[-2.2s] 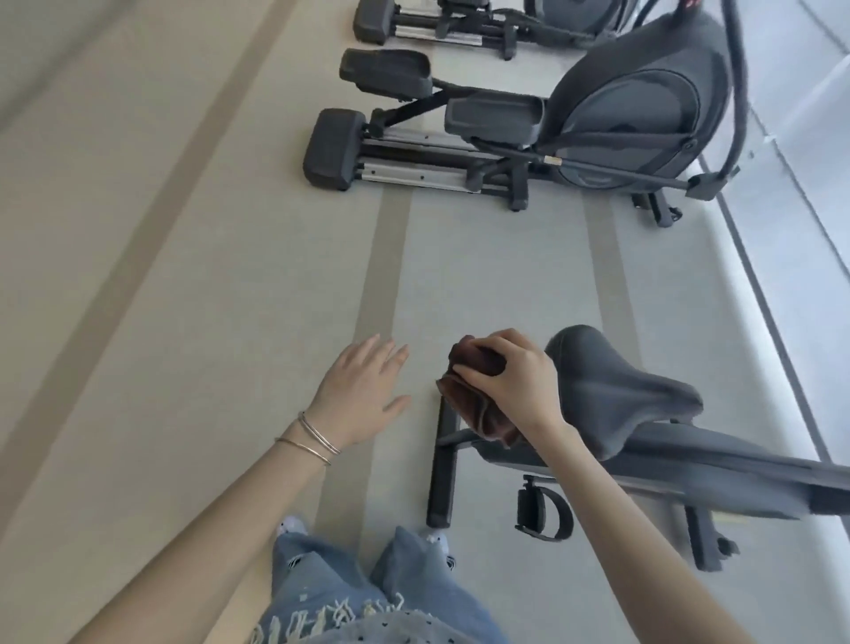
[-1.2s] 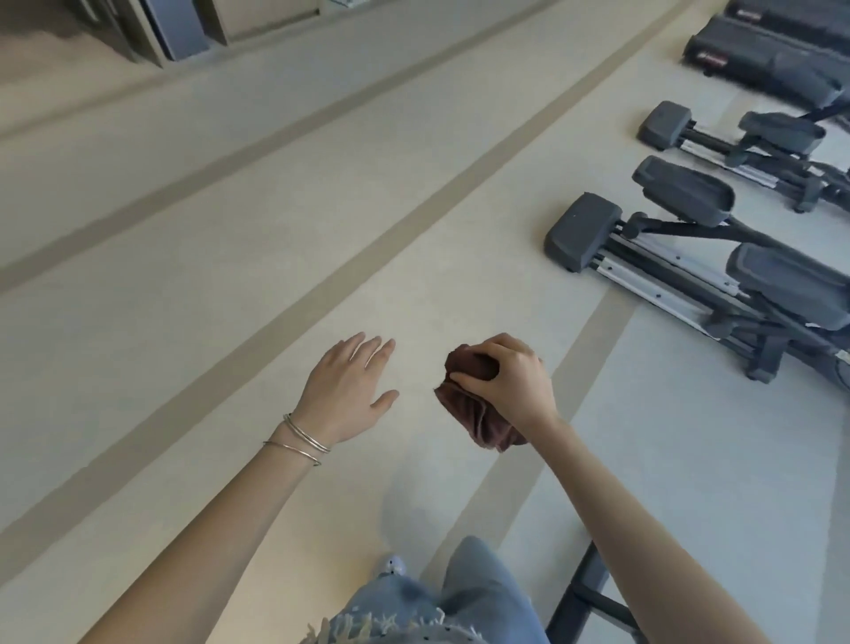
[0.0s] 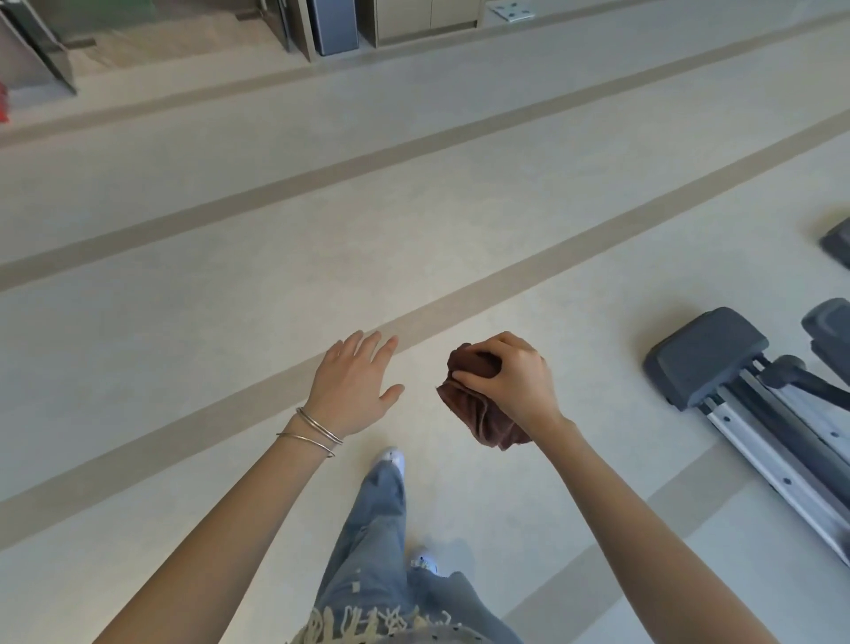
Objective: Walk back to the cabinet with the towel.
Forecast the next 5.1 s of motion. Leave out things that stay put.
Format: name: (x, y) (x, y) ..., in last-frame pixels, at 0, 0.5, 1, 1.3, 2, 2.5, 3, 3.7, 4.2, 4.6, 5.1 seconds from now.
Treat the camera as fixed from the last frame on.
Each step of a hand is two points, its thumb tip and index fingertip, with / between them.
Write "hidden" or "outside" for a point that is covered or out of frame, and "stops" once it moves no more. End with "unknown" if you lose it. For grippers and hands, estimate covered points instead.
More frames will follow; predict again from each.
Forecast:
brown towel: (479, 398) (470, 234) (486, 164) (506, 106) (490, 35) outside outside outside outside outside outside
left hand: (402, 379)/(393, 329) (411, 229)/(404, 194) (438, 158)/(430, 130) (465, 105)/(455, 81) (455, 30)/(445, 13) outside outside outside outside outside outside
right hand: (455, 376)/(464, 357) (449, 216)/(457, 205) (468, 148)/(473, 141) (490, 93)/(493, 86) (475, 23)/(478, 19) outside outside outside outside outside outside

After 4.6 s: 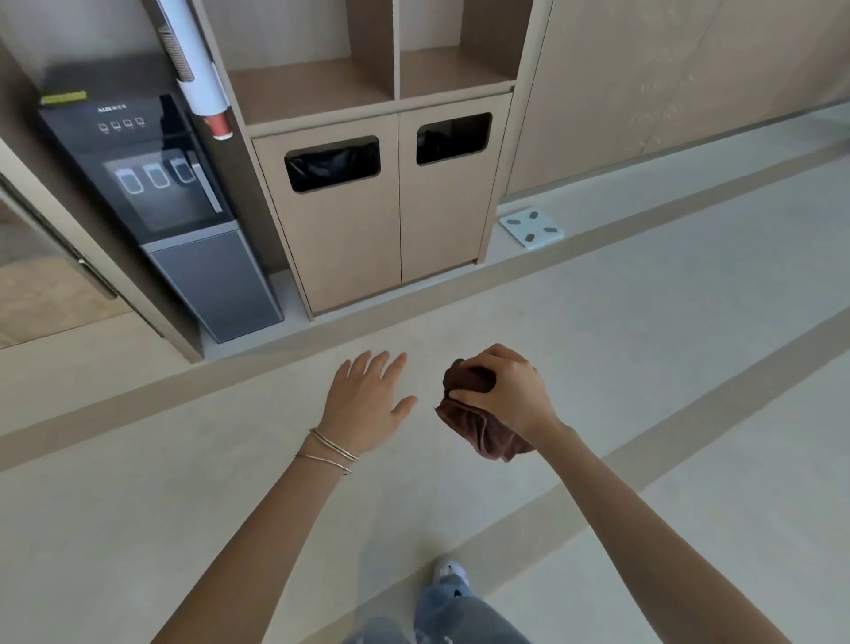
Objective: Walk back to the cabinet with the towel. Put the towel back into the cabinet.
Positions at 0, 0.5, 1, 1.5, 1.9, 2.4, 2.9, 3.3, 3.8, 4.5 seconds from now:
brown towel: (479, 412) (491, 288) (475, 180) (489, 128) (487, 100) (463, 67) (453, 80) (457, 86) (456, 89) (455, 77)
left hand: (412, 392)/(403, 346) (437, 278)/(427, 250) (436, 179)/(430, 159) (456, 130)/(446, 113) (461, 107)/(448, 94) (444, 72)/(433, 59) (433, 76)/(424, 66) (435, 72)/(436, 68) (438, 78)/(432, 77) (455, 89)/(451, 75)
right hand: (452, 394)/(460, 370) (468, 274)/(473, 261) (457, 168)/(462, 159) (474, 122)/(474, 114) (474, 96)/(470, 88) (450, 62)/(445, 54) (447, 72)/(441, 67) (464, 66)/(460, 67) (461, 66)/(460, 68) (472, 80)/(465, 66)

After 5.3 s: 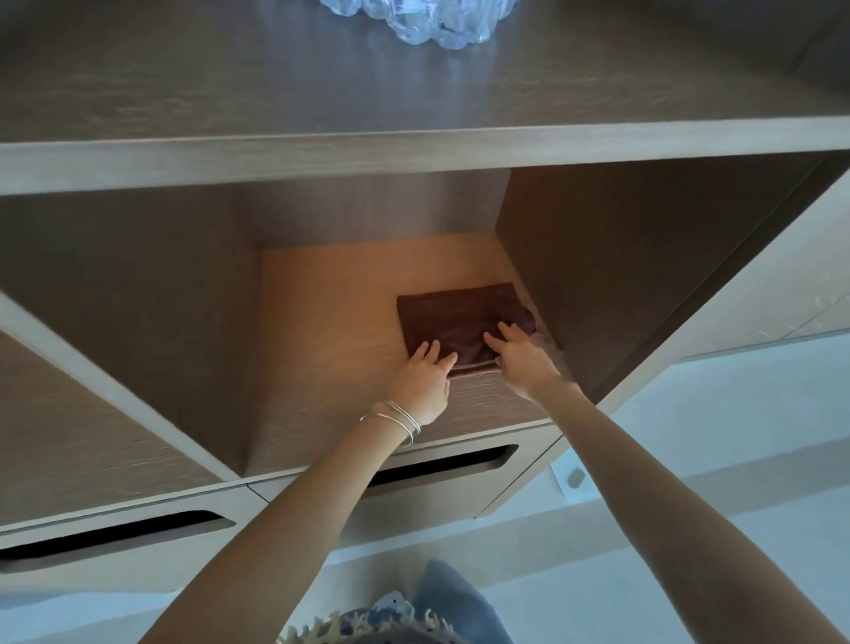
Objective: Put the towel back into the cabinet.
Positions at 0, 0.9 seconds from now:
brown towel: (464, 325) (462, 253)
left hand: (444, 371)/(452, 342) (445, 294)/(444, 267)
right hand: (504, 354)/(487, 325) (489, 276)/(480, 254)

